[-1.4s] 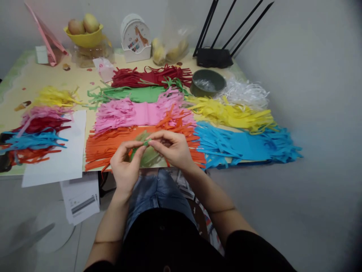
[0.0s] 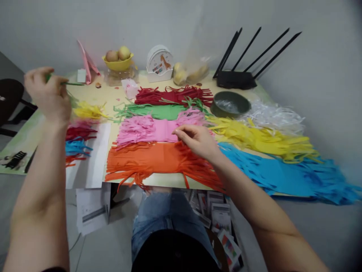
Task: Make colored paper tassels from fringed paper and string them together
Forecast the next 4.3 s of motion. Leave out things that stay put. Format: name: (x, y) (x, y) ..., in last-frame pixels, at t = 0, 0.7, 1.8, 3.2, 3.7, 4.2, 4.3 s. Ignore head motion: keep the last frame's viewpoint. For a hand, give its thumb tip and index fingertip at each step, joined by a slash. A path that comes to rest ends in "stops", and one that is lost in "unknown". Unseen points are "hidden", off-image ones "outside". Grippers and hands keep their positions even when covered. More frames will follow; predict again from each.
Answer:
green paper tassel: (61, 85) (84, 107) stops
green fringed paper sheet: (161, 112) (161, 112) (168, 107) (163, 102) (122, 83) (73, 52) (136, 106)
left hand: (78, 90)/(75, 88) (152, 109)/(157, 108) (170, 115)/(170, 115) (161, 94)/(160, 93) (95, 71)/(100, 64) outside (122, 85)/(125, 84)
right hand: (175, 132)/(175, 137) (180, 117)/(176, 115) (181, 115)/(178, 115) (163, 114)/(164, 108) (181, 91)/(181, 93) (174, 91)/(170, 89) (154, 116)/(153, 91)

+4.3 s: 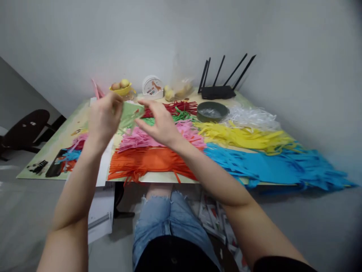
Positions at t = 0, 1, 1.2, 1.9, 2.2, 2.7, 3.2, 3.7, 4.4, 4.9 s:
green fringed paper sheet: (128, 115) (161, 162) (163, 165) (161, 165) (158, 169) (161, 163) (163, 163) (165, 163) (162, 166) (164, 169)
left hand: (118, 103)/(120, 103) (138, 160)/(141, 157) (137, 168)/(142, 169) (147, 173)/(149, 171) (154, 173)/(152, 163) (145, 162)/(145, 160) (145, 168)/(146, 169) (151, 166)/(146, 165) (148, 169)/(149, 173) (153, 173)/(149, 169)
right hand: (138, 119)/(137, 105) (180, 157)/(171, 155) (184, 160)/(176, 163) (175, 166)/(167, 153) (170, 168)/(164, 168) (178, 159)/(171, 160) (183, 163)/(176, 168) (178, 162)/(178, 163) (177, 165)/(173, 168) (176, 169)/(175, 168)

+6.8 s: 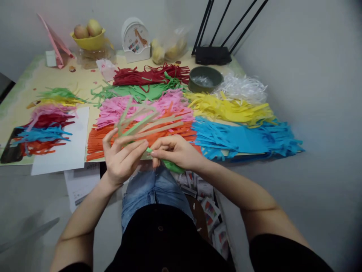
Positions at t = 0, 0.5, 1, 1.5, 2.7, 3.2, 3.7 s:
green fringed paper sheet: (148, 151) (164, 112) (158, 126) (153, 137) (138, 138) (136, 143) (133, 151)
left hand: (144, 151)/(153, 147) (150, 134)/(152, 129) unknown
right hand: (149, 155)/(151, 159) (151, 134)/(151, 132) (203, 63)/(205, 65) (195, 64)/(195, 65) (135, 122)/(138, 122) (138, 126)/(138, 129) (136, 127)/(135, 131)

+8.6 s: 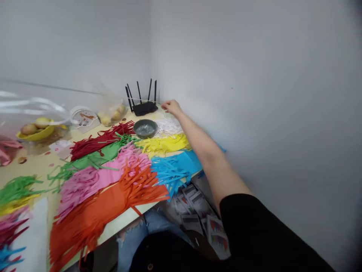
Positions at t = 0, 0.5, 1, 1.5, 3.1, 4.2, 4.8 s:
white ribbon: (51, 106) (13, 258) (92, 167) (95, 174) hidden hidden hidden
right hand: (161, 103)/(159, 107) (104, 149)/(108, 153) (124, 130)/(125, 133) (139, 132)/(141, 130) unknown

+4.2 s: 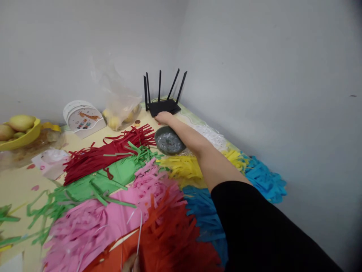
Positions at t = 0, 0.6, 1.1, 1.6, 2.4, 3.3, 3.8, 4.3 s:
white ribbon: hidden hidden (136, 223) (128, 254) outside outside hidden hidden
right hand: (157, 125)/(157, 120) (162, 121)/(162, 122) (166, 144)/(167, 139) (168, 138)/(169, 133) outside outside outside unknown

